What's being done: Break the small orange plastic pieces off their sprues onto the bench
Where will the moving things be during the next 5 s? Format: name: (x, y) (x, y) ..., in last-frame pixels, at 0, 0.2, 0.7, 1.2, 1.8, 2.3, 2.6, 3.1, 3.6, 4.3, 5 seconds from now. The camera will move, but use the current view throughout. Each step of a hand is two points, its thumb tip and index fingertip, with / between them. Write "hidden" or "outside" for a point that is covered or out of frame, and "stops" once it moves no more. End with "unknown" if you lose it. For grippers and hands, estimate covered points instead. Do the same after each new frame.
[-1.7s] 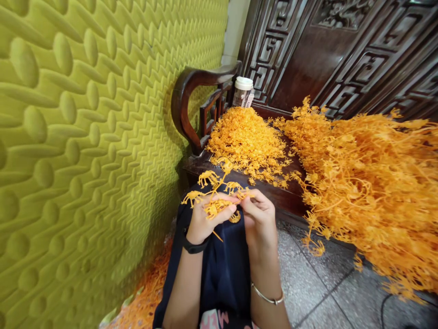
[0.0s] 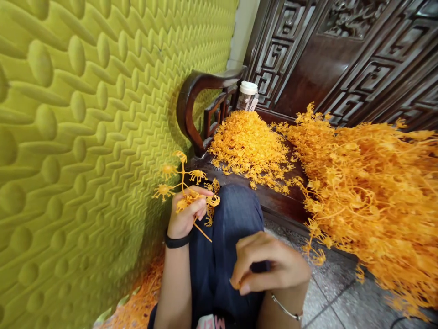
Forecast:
orange plastic branched sprue: (188, 192) (187, 191) (189, 189) (206, 194) (213, 196) (194, 197) (190, 191) (193, 191) (214, 202) (225, 204) (224, 205)
small orange plastic floret: hidden hidden hidden (236, 205) (242, 202) (292, 201) (253, 257) hidden hidden hidden hidden
left hand: (204, 200)/(209, 196) (202, 198)/(206, 193) (199, 198)/(210, 185) (223, 213)/(222, 188) (232, 207)/(232, 203) (213, 212)/(225, 200) (204, 198)/(213, 188) (206, 198)/(214, 187) (216, 204)/(233, 212) (240, 207)/(241, 200) (236, 205)/(236, 205)
right hand: (251, 273)/(237, 266) (293, 215)/(298, 173) (246, 204)/(244, 192) (234, 206)/(237, 205) (243, 201)/(248, 206) (296, 198)/(290, 203) (261, 246)/(258, 227) (249, 205)/(246, 188) (244, 206)/(245, 188) (237, 212)/(235, 212) (233, 212)/(234, 212)

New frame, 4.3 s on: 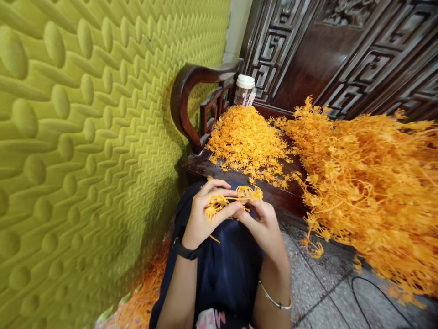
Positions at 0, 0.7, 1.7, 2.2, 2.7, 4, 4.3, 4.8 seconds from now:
orange plastic branched sprue: (222, 201) (221, 202) (188, 197) (181, 195) (181, 190) (215, 195) (225, 204) (227, 203)
small orange plastic floret: hidden hidden (201, 210) (195, 208) (227, 223) hidden hidden hidden
left hand: (238, 204)/(239, 196) (234, 202)/(233, 202) (195, 195)/(197, 196) (183, 189)/(186, 192) (180, 182)/(182, 185) (226, 194)/(226, 195) (238, 205)/(236, 202) (243, 205)/(241, 206)
right hand: (235, 208)/(232, 209) (231, 209)/(232, 208) (208, 211)/(197, 219) (201, 209)/(192, 210) (228, 227)/(220, 216) (245, 197)/(247, 174) (245, 197)/(243, 197) (248, 194)/(246, 194)

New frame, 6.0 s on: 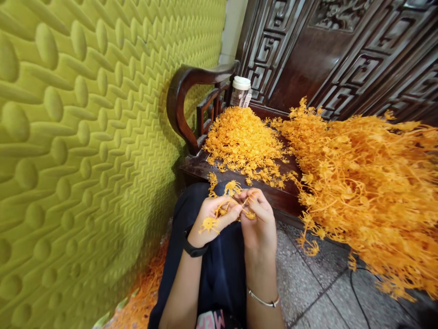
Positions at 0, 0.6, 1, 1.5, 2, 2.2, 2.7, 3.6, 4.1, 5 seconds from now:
orange plastic branched sprue: (222, 203) (223, 211) (194, 193) (196, 193) (196, 193) (187, 191) (180, 194) (183, 193) (196, 196) (205, 194)
small orange plastic floret: (250, 197) (291, 204) (258, 217) (224, 241) (194, 263) (194, 263) (189, 264) hidden hidden hidden
small orange plastic floret: hidden hidden (215, 198) (220, 195) (220, 192) (206, 187) hidden hidden (221, 201) (231, 200)
left hand: (244, 206)/(233, 218) (239, 224)/(225, 234) (197, 194)/(196, 206) (202, 194)/(204, 203) (203, 191)/(205, 201) (190, 190)/(191, 198) (166, 186)/(172, 194) (179, 186)/(184, 194) (207, 197)/(207, 206) (225, 196)/(225, 194)
right hand: (247, 197)/(250, 198) (288, 201)/(287, 201) (259, 214)/(251, 207) (247, 195)/(263, 169) (226, 235)/(225, 236) (201, 251)/(201, 241) (192, 260)/(189, 262) (235, 195)/(235, 185) (219, 210)/(218, 197) (227, 206)/(231, 200)

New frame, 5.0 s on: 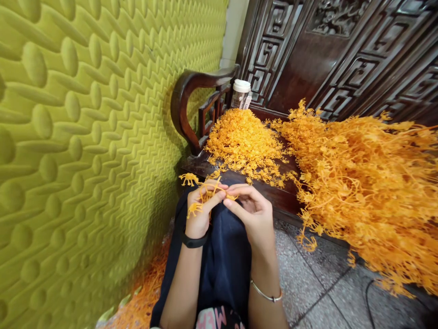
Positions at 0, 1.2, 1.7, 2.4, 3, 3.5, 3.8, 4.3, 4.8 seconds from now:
orange plastic branched sprue: (207, 190) (198, 192) (194, 192) (188, 187) (189, 186) (189, 187) (190, 186) (192, 185) (214, 200)
small orange plastic floret: (231, 196) (211, 201) (201, 203) (190, 264) hidden hidden hidden hidden hidden
small orange plastic floret: hidden hidden hidden hidden hidden (250, 189) (224, 216) hidden hidden
small orange plastic floret: hidden hidden hidden hidden hidden hidden hidden (167, 177) (231, 193)
left hand: (225, 192)/(225, 191) (208, 186)/(205, 189) (198, 191)/(199, 191) (181, 176)/(182, 179) (183, 175)/(184, 178) (181, 175)/(182, 179) (181, 175)/(182, 178) (197, 181)/(200, 182) (236, 215)/(230, 219)
right hand: (227, 202)/(231, 196) (217, 202)/(212, 207) (207, 206)/(204, 216) (188, 267)/(187, 270) (241, 191)/(255, 169) (243, 191)/(241, 187) (217, 222)/(215, 210) (236, 192)/(238, 178) (234, 201)/(238, 180)

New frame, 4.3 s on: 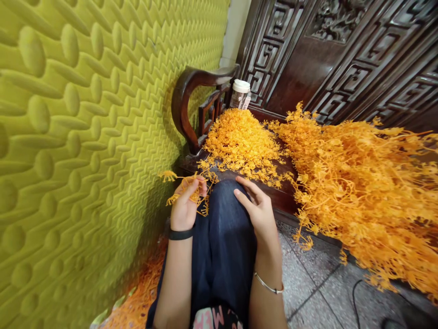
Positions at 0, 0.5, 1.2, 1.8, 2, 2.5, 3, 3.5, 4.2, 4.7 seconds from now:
orange plastic branched sprue: (193, 185) (215, 200) (216, 199) (217, 200) (216, 203) (204, 192) (205, 190) (208, 187) (215, 188) (214, 187)
small orange plastic floret: (168, 175) (232, 192) (242, 192) (251, 190) (245, 198) (232, 218) hidden hidden hidden hidden
left hand: (198, 180)/(201, 181) (237, 214)/(231, 218) (240, 200)/(240, 207) (243, 201)/(245, 210) (242, 210)/(242, 223) (218, 190)/(222, 199) (217, 186)/(223, 190) (209, 183)/(223, 176) (229, 190)/(233, 191) (225, 187)/(227, 189)
right hand: (236, 192)/(238, 178) (236, 200)/(241, 180) (239, 198)/(238, 193) (247, 193)/(247, 195) (268, 187)/(266, 191) (232, 224)/(226, 213) (251, 188)/(250, 173) (225, 208)/(223, 196) (230, 198)/(235, 196) (228, 199)/(229, 201)

